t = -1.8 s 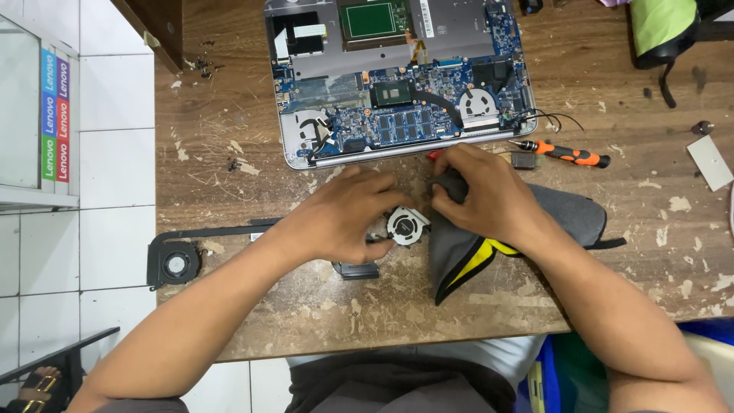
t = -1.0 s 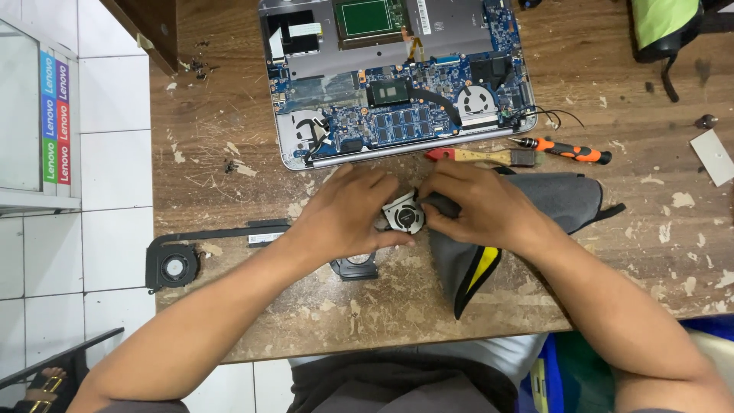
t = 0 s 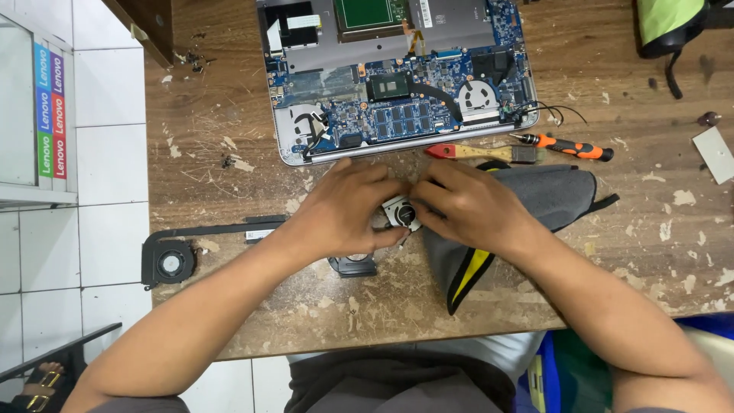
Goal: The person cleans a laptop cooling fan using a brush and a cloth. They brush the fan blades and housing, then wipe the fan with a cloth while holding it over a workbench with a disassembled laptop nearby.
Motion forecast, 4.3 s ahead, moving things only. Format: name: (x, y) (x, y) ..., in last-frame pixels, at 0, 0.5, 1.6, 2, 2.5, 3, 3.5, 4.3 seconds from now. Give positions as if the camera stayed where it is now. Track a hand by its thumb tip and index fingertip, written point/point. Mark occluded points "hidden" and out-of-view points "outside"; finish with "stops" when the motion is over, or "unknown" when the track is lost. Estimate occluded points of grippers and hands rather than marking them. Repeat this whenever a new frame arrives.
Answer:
right hand: (416, 203)/(419, 198) (420, 212)/(422, 207) (423, 213)/(428, 212) (419, 216)/(419, 208) (413, 213)/(417, 208) (414, 206)/(418, 201) (418, 212)/(419, 208) (419, 233)/(416, 226)

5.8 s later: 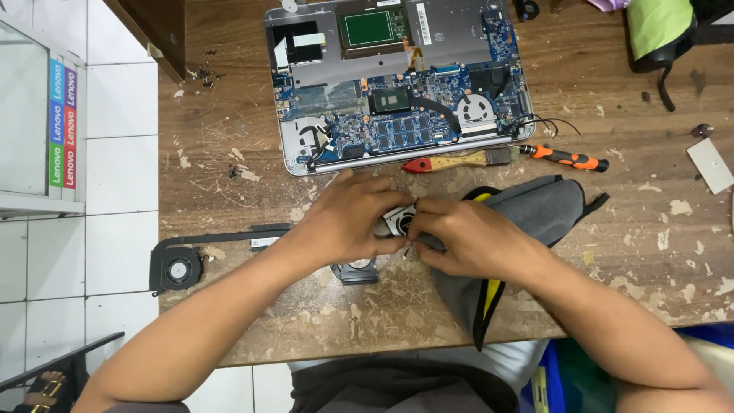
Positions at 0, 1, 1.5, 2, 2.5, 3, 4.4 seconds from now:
gray and yellow cloth: (503, 239) (503, 240) (497, 232) stops
right hand: (419, 243)/(415, 236) (432, 226)/(421, 215) (414, 209)/(414, 204) (409, 227)/(411, 232) (412, 230)/(414, 234) (410, 223)/(417, 225) (414, 238)/(404, 218)

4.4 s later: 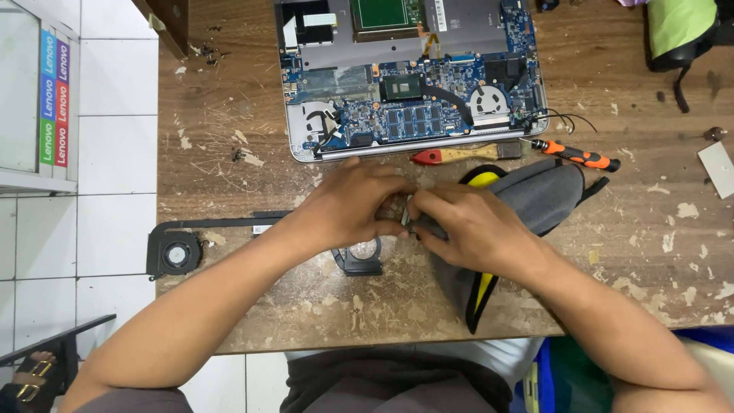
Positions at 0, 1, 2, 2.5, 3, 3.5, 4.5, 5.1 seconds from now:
gray and yellow cloth: (502, 226) (515, 227) (508, 223) (511, 225) (519, 221) stops
right hand: (421, 231)/(412, 210) (438, 234)/(433, 222) (421, 211)/(426, 206) (431, 217)/(434, 214) (438, 219)/(449, 216) (435, 226)/(444, 226) (436, 221)/(440, 224) (440, 231)/(447, 239)

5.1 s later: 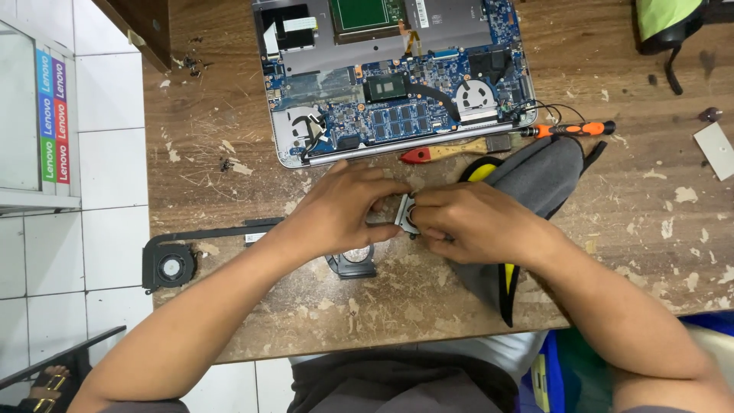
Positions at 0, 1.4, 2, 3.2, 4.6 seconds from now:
gray and yellow cloth: (514, 213) (511, 213) (524, 208) (500, 222) (519, 207)
right hand: (433, 229)/(440, 237) (426, 226)/(437, 236) (443, 197)/(459, 210) (413, 216)/(420, 218) (434, 227)/(445, 234)

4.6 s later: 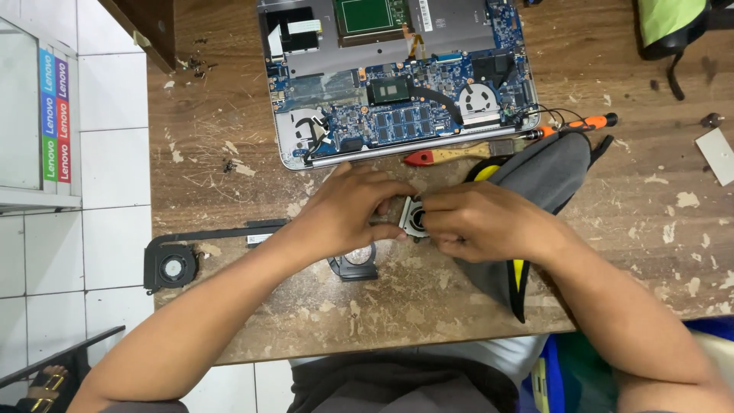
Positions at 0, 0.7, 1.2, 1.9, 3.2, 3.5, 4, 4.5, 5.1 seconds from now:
gray and yellow cloth: (521, 211) (523, 213) (523, 213) (495, 223) (526, 213) (532, 211) (513, 219) stops
right hand: (435, 230)/(447, 237) (445, 222)/(450, 229) (441, 220)/(446, 216) (408, 227)/(414, 223) (447, 227)/(458, 231) (454, 215)/(459, 221) (429, 222)/(448, 226) (427, 215)/(453, 226) (420, 208)/(450, 216)

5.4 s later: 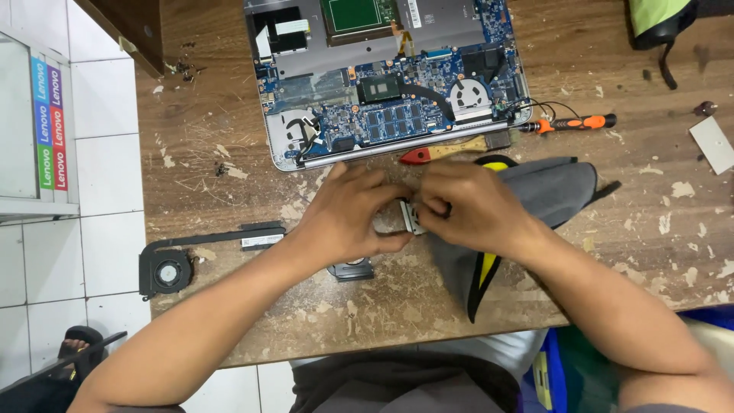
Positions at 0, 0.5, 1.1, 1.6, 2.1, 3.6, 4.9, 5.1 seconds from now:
small silver laptop cooling fan: (411, 217) (411, 216) (418, 212) (419, 217) (429, 219) (422, 221) (420, 215) (420, 214)
gray and yellow cloth: (502, 221) (516, 219) (555, 207) (570, 212) (591, 222) (542, 224) (524, 226) (524, 224)
left hand: (412, 242)/(404, 198) (410, 241)/(405, 196) (407, 237)/(408, 194) (420, 255)/(414, 189) (433, 250)/(425, 194) (420, 262)/(416, 202) (419, 250)/(415, 199) (419, 249)/(414, 200)
right hand: (418, 204)/(445, 212) (435, 234)/(447, 229) (475, 213)/(485, 203) (474, 224)/(485, 211) (464, 233)/(475, 213) (450, 223)/(445, 217) (433, 215)/(438, 216) (434, 218)/(441, 218)

